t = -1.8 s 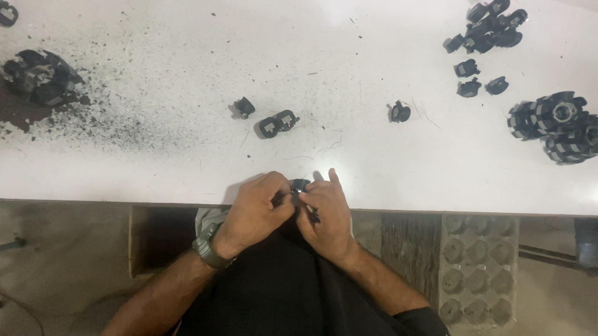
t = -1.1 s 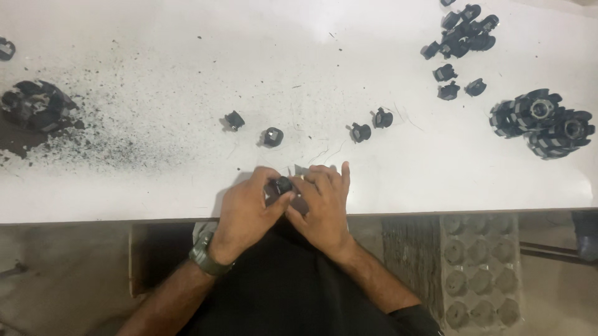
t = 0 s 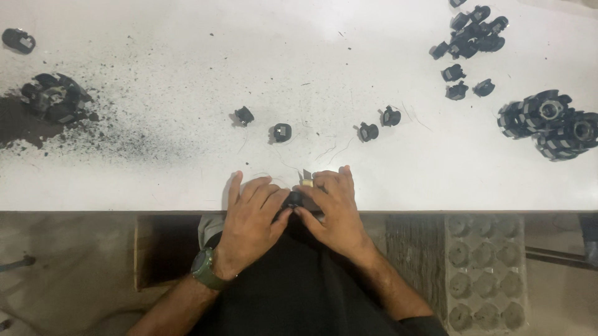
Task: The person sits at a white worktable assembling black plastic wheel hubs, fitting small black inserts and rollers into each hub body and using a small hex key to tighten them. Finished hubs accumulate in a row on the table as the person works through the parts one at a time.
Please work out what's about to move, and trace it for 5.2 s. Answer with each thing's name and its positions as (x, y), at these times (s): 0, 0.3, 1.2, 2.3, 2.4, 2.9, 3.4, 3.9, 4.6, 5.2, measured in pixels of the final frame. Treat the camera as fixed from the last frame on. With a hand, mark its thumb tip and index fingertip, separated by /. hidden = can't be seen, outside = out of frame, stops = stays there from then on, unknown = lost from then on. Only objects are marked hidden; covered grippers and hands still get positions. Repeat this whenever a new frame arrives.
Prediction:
small black plastic spool part: (293, 199) (300, 198) (296, 198) (294, 191) (299, 189) (297, 190) (295, 188) stops
small metal hand tool with taped grip: (307, 181) (311, 180) (305, 181) (316, 183) (317, 184) (313, 173) (310, 180) (310, 209) (306, 208) (304, 210)
left hand: (289, 212)/(285, 192) (292, 207)/(297, 192) (288, 206)/(292, 196) (279, 204)/(278, 193) (284, 207)/(279, 193) (291, 201)/(292, 181) (262, 198)/(244, 210) (286, 200)/(284, 189) (284, 197)/(282, 193) (285, 195)/(284, 188)
right hand: (298, 211)/(298, 188) (302, 212)/(302, 189) (300, 209)/(302, 189) (305, 200)/(307, 189) (312, 201)/(312, 193) (316, 199)/(313, 179) (293, 199)/(308, 185) (305, 209)/(312, 199) (298, 205)/(303, 196) (296, 207)/(300, 200)

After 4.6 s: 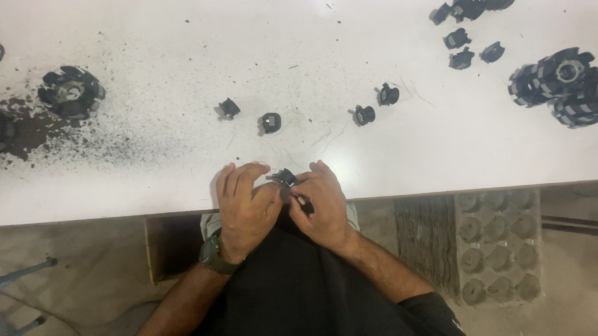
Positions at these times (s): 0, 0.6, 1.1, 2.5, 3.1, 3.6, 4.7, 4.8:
small metal hand tool with taped grip: (301, 200) (298, 201) (298, 200) (298, 199) (295, 202) (293, 199) (295, 163) (295, 163)
right hand: (293, 197)/(296, 188) (291, 199)/(293, 192) (291, 197)/(292, 189) (291, 198)/(293, 189) (289, 196)/(290, 192) (288, 193)/(285, 188) (285, 189)/(290, 169) (285, 191)/(288, 170)

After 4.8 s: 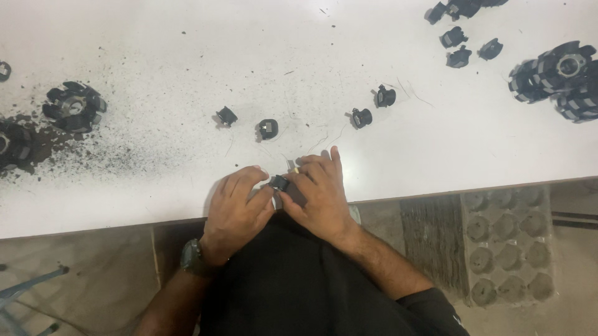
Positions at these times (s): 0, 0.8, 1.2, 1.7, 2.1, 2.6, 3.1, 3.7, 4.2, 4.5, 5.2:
small black plastic spool part: (278, 183) (279, 188) (279, 189) (349, 126) stops
small black plastic spool part: (267, 129) (267, 129) (267, 129) (267, 126) (293, 177) (286, 180) (285, 185) (283, 185) stops
small metal hand tool with taped grip: (293, 169) (300, 211) (300, 210) (361, 151) (311, 159) (313, 176) (303, 207) (298, 207) (298, 208) (296, 211) (294, 165)
left hand: (268, 193)/(268, 186) (277, 193)/(270, 192) (276, 195)/(271, 193) (271, 128)/(254, 125) (294, 188)/(289, 171) (279, 196)/(276, 189) (278, 199)/(276, 192) (278, 199)/(276, 196) (270, 196)/(268, 192) (270, 198)/(268, 193) (269, 194)/(266, 174)
right hand: (283, 197)/(286, 176) (291, 206)/(295, 197) (292, 204)/(292, 198) (351, 157)/(357, 150) (304, 192)/(305, 168) (301, 197)/(303, 182) (295, 204)/(293, 195) (291, 204)/(289, 195) (291, 205)/(289, 198) (290, 203)/(284, 199) (287, 195)/(288, 172)

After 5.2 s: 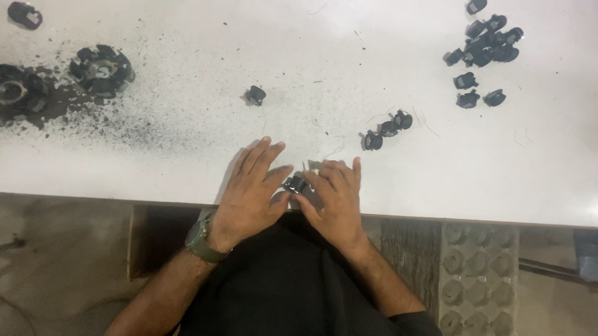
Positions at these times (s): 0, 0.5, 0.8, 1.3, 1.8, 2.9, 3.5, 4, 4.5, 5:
small black plastic spool part: (295, 184) (296, 192) (294, 192) (293, 194) (300, 190) (364, 135) stops
small black plastic spool part: (255, 95) (255, 95) (255, 95) (255, 95) (255, 95) (288, 167) (295, 188) stops
small metal hand tool with taped grip: (313, 170) (310, 178) (311, 180) (311, 180) (310, 215) (333, 163) (312, 177) (311, 208) (308, 210) (307, 211)
left hand: (285, 194)/(286, 173) (287, 195)/(288, 190) (285, 203)/(284, 198) (281, 195)/(278, 195) (289, 200)/(284, 197) (288, 175)/(295, 159) (288, 197)/(274, 198) (288, 206)/(280, 188) (285, 199)/(285, 193) (287, 197)/(285, 191)
right hand: (300, 198)/(307, 176) (298, 203)/(301, 183) (296, 205)/(305, 187) (297, 205)/(304, 186) (303, 211)/(308, 204) (318, 194)/(324, 174) (292, 199)/(304, 183) (306, 208)/(315, 196) (301, 206)/(305, 199) (301, 207)/(305, 202)

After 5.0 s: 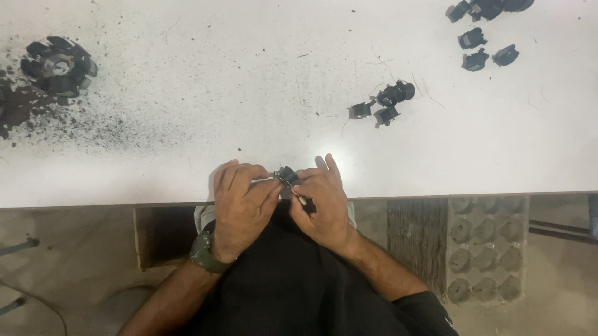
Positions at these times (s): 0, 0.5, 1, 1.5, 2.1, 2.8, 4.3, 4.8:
small metal hand tool with taped grip: (302, 200) (301, 206) (302, 186) (303, 166) (300, 171) (303, 171) (303, 172) (311, 204)
left hand: (280, 187)/(277, 181) (276, 189)/(275, 182) (268, 183)/(265, 174) (268, 182)/(272, 179) (279, 184)/(277, 182) (271, 194)/(269, 189) (273, 189)/(272, 184) (282, 189)/(278, 184)
right hand: (296, 196)/(299, 191) (294, 198)/(295, 196) (295, 192)/(292, 186) (287, 192)/(296, 172) (287, 198)/(291, 180) (288, 198)/(295, 182) (291, 200)/(297, 182) (303, 204)/(311, 194)

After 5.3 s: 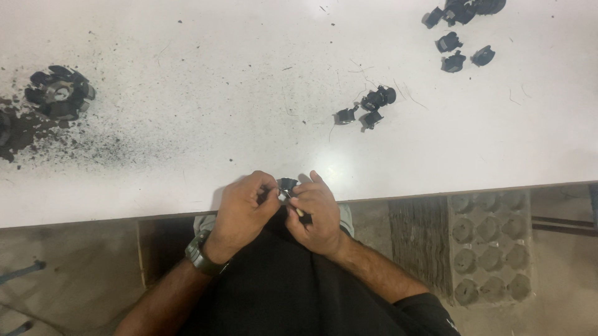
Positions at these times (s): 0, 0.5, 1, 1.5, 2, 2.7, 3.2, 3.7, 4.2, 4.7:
small metal hand tool with taped grip: (300, 213) (302, 211) (302, 210) (303, 208) (303, 207) (305, 211) (309, 209) stops

